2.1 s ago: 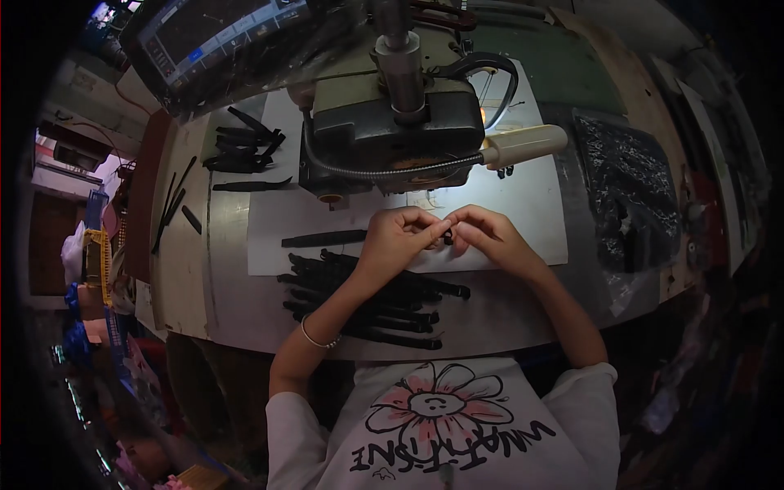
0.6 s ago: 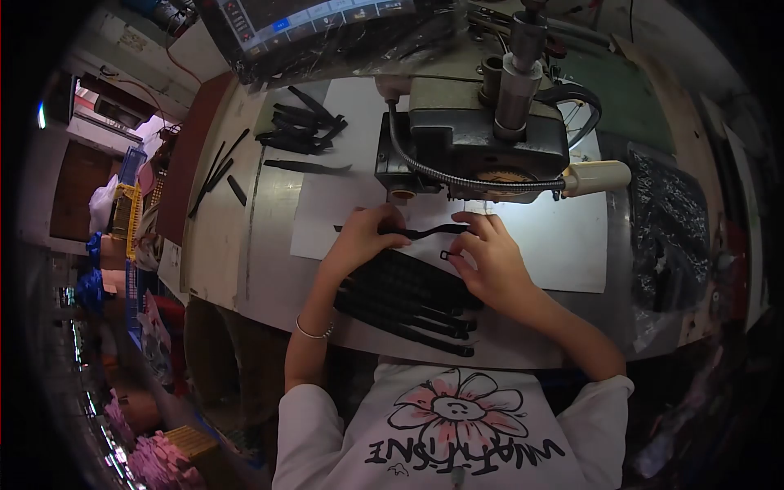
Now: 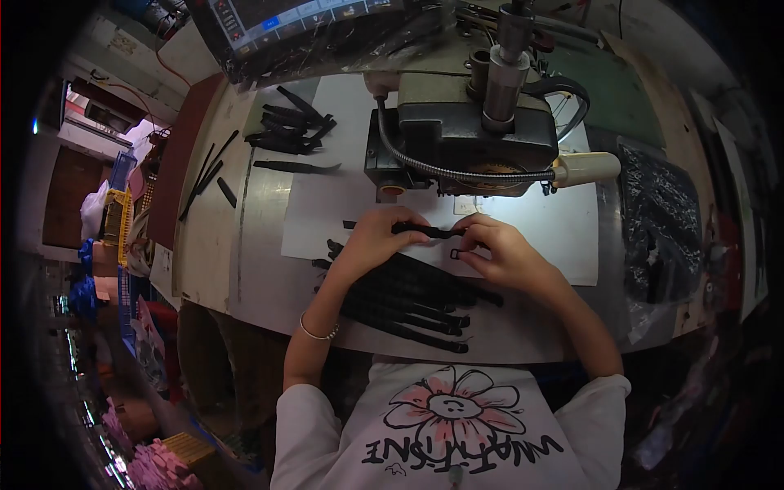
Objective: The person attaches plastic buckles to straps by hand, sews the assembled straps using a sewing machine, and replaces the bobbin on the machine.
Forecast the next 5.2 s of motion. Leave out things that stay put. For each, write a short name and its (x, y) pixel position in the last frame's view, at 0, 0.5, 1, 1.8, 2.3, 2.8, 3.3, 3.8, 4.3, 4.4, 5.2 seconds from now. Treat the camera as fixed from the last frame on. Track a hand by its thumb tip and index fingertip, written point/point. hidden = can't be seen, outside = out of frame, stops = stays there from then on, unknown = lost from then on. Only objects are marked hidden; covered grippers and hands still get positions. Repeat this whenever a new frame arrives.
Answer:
small black plastic buckle: (456, 254) (465, 254) (460, 256) (469, 249) (510, 238) (496, 230) (490, 228) (487, 229) (484, 231) (485, 231) (479, 243)
left hand: (424, 240)/(422, 226) (445, 248)/(441, 236) (379, 241)/(370, 227) (392, 223)/(389, 214) (479, 242)/(474, 236) (480, 236)/(476, 232) (480, 231)/(473, 230) (479, 231)/(473, 230) (477, 232)/(471, 230) (477, 234)/(472, 230) (469, 246)/(467, 235)
right hand: (464, 257)/(468, 250) (476, 258)/(480, 253) (473, 260)/(477, 255) (471, 251)/(475, 250) (513, 244)/(519, 246) (496, 239)/(505, 242) (489, 241)/(498, 240) (486, 241)/(492, 240) (483, 244)/(490, 243) (485, 243)/(492, 241) (484, 250)/(484, 242)

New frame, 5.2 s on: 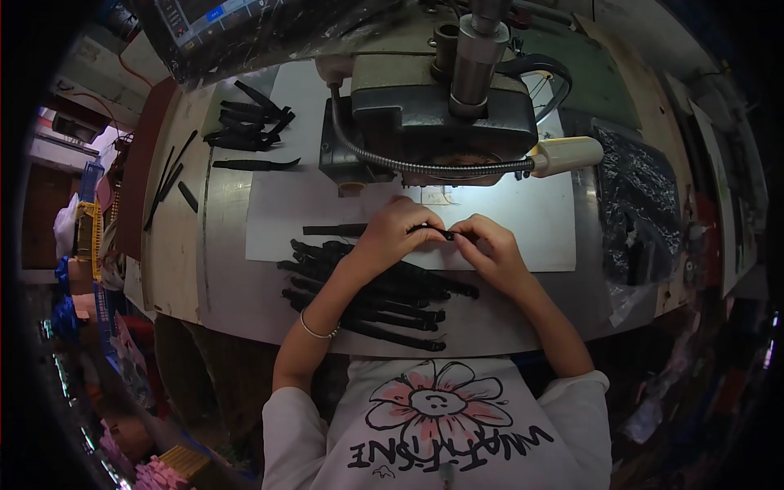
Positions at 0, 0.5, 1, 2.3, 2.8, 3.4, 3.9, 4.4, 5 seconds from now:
black fabric strap: (364, 230) (355, 222) (358, 203) (367, 190) hidden hidden (372, 187) (399, 199) (405, 209)
small black plastic buckle: (450, 235) (454, 195) (447, 188) hidden hidden hidden (463, 188) (462, 202) (460, 232)
left hand: (439, 239)/(436, 227) (422, 211)/(432, 200) (419, 198)/(430, 185) (419, 204)/(445, 192) (411, 216)/(448, 193) (409, 219)/(445, 190) (408, 223)/(443, 198) (439, 228)/(448, 230) (436, 231)/(438, 238)
right hand: (456, 242)/(454, 233) (456, 192)/(458, 199) (454, 186)/(459, 176) (460, 192)/(461, 188) (462, 189)/(462, 184) (462, 186)/(464, 182) (467, 197)/(470, 185) (468, 203)/(467, 202) (467, 236)/(455, 229)

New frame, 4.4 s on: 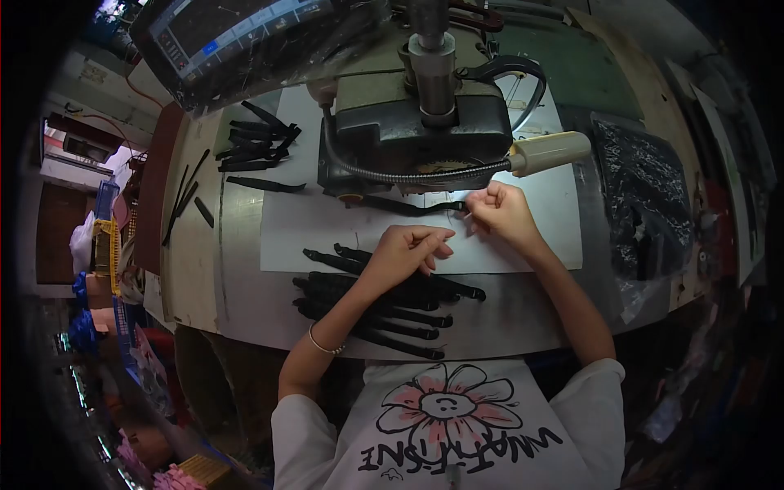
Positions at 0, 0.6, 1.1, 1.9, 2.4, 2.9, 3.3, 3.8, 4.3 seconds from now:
black fabric strap: (402, 207) (408, 216) (415, 218) (405, 214) (395, 214) (380, 224) (402, 226) stops
small black plastic buckle: (463, 206) (463, 235) (474, 233) (471, 234) (469, 235) (468, 247) (467, 257) stops
metal bobbin case: hidden hidden hidden hidden hidden (385, 368) (392, 376) (423, 335) (441, 294)
left hand: (441, 233)/(451, 235) (439, 236)/(442, 243) (373, 383)/(377, 386) (404, 326)/(412, 324) (416, 294)/(424, 289) (370, 370)/(377, 380) (373, 379)/(385, 388) (424, 346)/(418, 336) (441, 263)/(434, 280)
right hand: (468, 207)/(468, 206) (469, 239)/(457, 233) (494, 223)/(491, 214) (461, 228)/(459, 223) (465, 218)/(460, 218) (440, 261)/(428, 245) (413, 371)/(398, 356) (439, 342)/(440, 338) (665, 253)/(666, 251)

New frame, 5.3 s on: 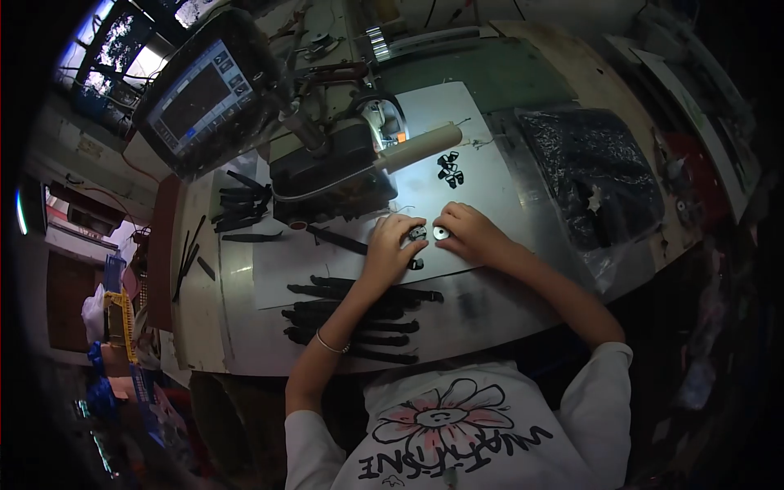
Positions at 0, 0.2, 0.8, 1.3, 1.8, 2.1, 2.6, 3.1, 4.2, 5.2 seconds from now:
empty metal bobbin: (441, 233) (452, 223) (509, 84) (362, 24) (316, 38) (315, 37) (308, 36) stops
bobbin wound with black thread: (318, 44) (318, 44) hidden hidden outside outside outside outside hidden hidden
left hand: (424, 244)/(422, 223) (419, 260)/(421, 227) (327, 39)/(321, 37) outside outside outside outside outside (322, 37)/(313, 29) (355, 3)/(362, 22)
right hand: (443, 245)/(435, 222) (455, 238)/(445, 215) (513, 98)/(513, 74) (336, 35)/(327, 19) (338, 16)/(329, 13) (321, 44)/(317, 34) (309, 34)/(328, 33) (312, 22)/(317, 25) (411, 57)/(426, 68) outside

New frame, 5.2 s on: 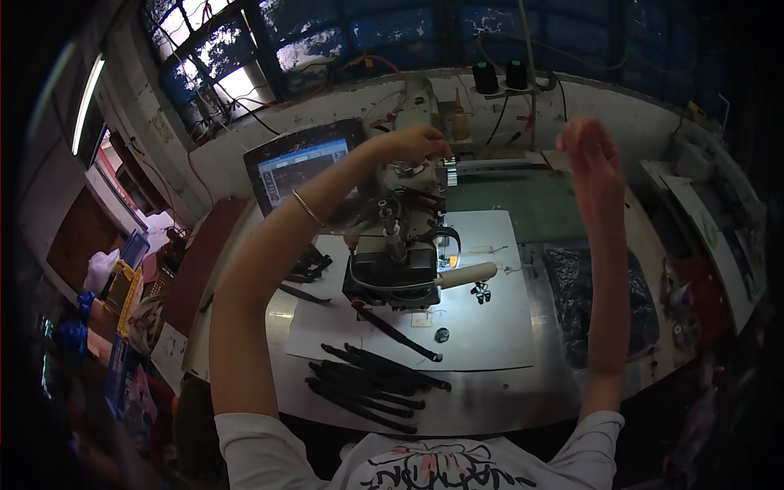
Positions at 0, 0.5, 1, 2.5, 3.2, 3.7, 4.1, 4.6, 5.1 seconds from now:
left hand: (446, 144)/(447, 160) (421, 89)/(432, 100) (444, 82)/(453, 96) (407, 141)/(405, 128) (405, 150)/(405, 135) (398, 149)/(403, 133) (395, 153)/(398, 145) (394, 153)/(405, 145) (398, 155)/(408, 150)
right hand: (591, 122)/(572, 136) (388, 156)/(388, 166) (519, 144)/(524, 149) (578, 153)/(582, 147) (418, 164)/(420, 162) (415, 156)/(414, 152) (392, 166)/(392, 153) (408, 156)/(413, 148) (402, 155)/(404, 149)

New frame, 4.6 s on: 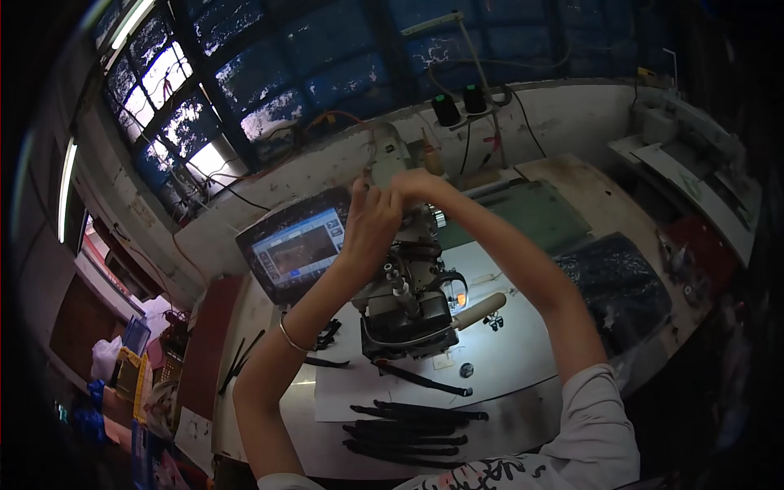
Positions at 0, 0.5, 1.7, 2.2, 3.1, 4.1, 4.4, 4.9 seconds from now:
bobbin wound with black thread: hidden hidden hidden hidden (408, 187) (457, 364) (469, 410) (466, 407)
red-handled thread snips: (418, 250) (418, 250) (418, 250) (418, 250) (421, 214) (518, 349) stops
left hand: (382, 210)/(391, 201) (387, 211)/(395, 204) (385, 227)/(389, 218) (389, 223)/(387, 217) (406, 177)/(401, 177) (454, 422)/(444, 410) (450, 421)/(447, 415) (450, 420)/(445, 416)
right hand: (394, 208)/(397, 199) (388, 209)/(388, 202) (393, 222)/(398, 217) (406, 205)/(405, 190) (428, 217)/(436, 215) (470, 425)/(456, 411) (464, 420)/(466, 400) (463, 412)/(460, 398)

